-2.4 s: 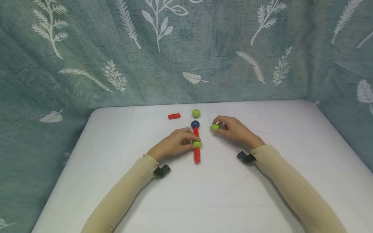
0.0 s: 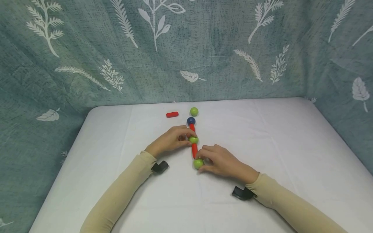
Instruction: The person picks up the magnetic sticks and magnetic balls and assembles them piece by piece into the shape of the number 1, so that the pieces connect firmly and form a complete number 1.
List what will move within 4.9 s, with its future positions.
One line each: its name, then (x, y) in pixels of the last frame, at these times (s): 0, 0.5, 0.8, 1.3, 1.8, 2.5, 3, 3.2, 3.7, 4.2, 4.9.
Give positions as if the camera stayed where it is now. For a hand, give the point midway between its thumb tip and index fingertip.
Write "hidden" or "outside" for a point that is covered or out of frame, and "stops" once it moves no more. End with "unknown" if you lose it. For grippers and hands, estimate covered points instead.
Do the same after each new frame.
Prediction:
red magnetic stick: (173, 115) (173, 115) (173, 115) (173, 115) (173, 115) (173, 115) (173, 115) (173, 115) (173, 114) (173, 114) (168, 126)
left hand: (198, 141) (198, 140) (198, 139) (197, 139) (198, 140) (198, 139) (196, 138) (189, 127) (179, 115) (180, 115) (175, 128)

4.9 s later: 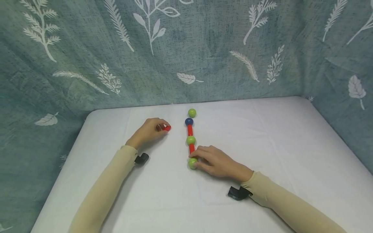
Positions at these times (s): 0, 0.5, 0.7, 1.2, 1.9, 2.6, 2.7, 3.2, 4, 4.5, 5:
green magnetic ball: (193, 163) (194, 163) (193, 163) (192, 163) (187, 155) (187, 149) stops
red magnetic stick: (166, 128) (171, 155) (176, 164) (183, 177) (186, 170) (186, 162) stops
chain of red sticks with blue and green balls: (191, 138) (191, 139) (191, 138) (190, 138) (186, 133) (185, 128) stops
left hand: (173, 130) (179, 158) (183, 166) (190, 178) (193, 171) (193, 164) (193, 163) (194, 161) (194, 161) (191, 154) (188, 144)
right hand: (196, 161) (196, 156) (196, 155) (195, 153) (191, 146) (190, 141) stops

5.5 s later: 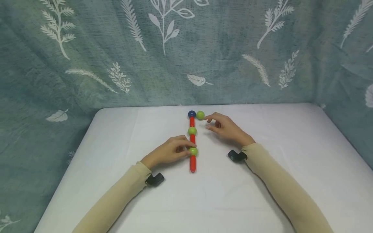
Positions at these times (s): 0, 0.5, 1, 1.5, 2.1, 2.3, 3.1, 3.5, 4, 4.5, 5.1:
green magnetic ball: (194, 152) (193, 152) (193, 152) (193, 151) (193, 151) (193, 150) (193, 144) stops
red magnetic stick: (193, 164) (193, 164) (193, 164) (193, 164) (193, 164) (193, 164) (194, 156) stops
green magnetic ball: (200, 115) (200, 115) (199, 115) (199, 115) (201, 122) (204, 130) (209, 154) (208, 153) (203, 163) (195, 169) (195, 168)
left hand: (197, 150) (197, 150) (197, 150) (197, 149) (197, 149) (197, 148) (197, 143) stops
right hand: (209, 124) (207, 113) (205, 115) (205, 115) (205, 123) (208, 130) (212, 153) (211, 153) (205, 163) (199, 169) (198, 168)

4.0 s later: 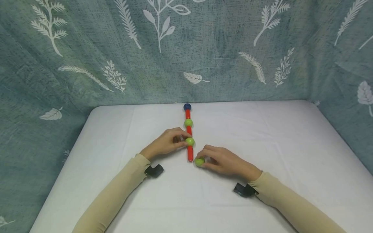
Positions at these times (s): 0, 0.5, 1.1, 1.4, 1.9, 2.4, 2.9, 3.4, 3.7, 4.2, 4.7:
green magnetic ball: (200, 161) (193, 168) stops
right hand: (203, 161) (197, 167) (196, 166) stops

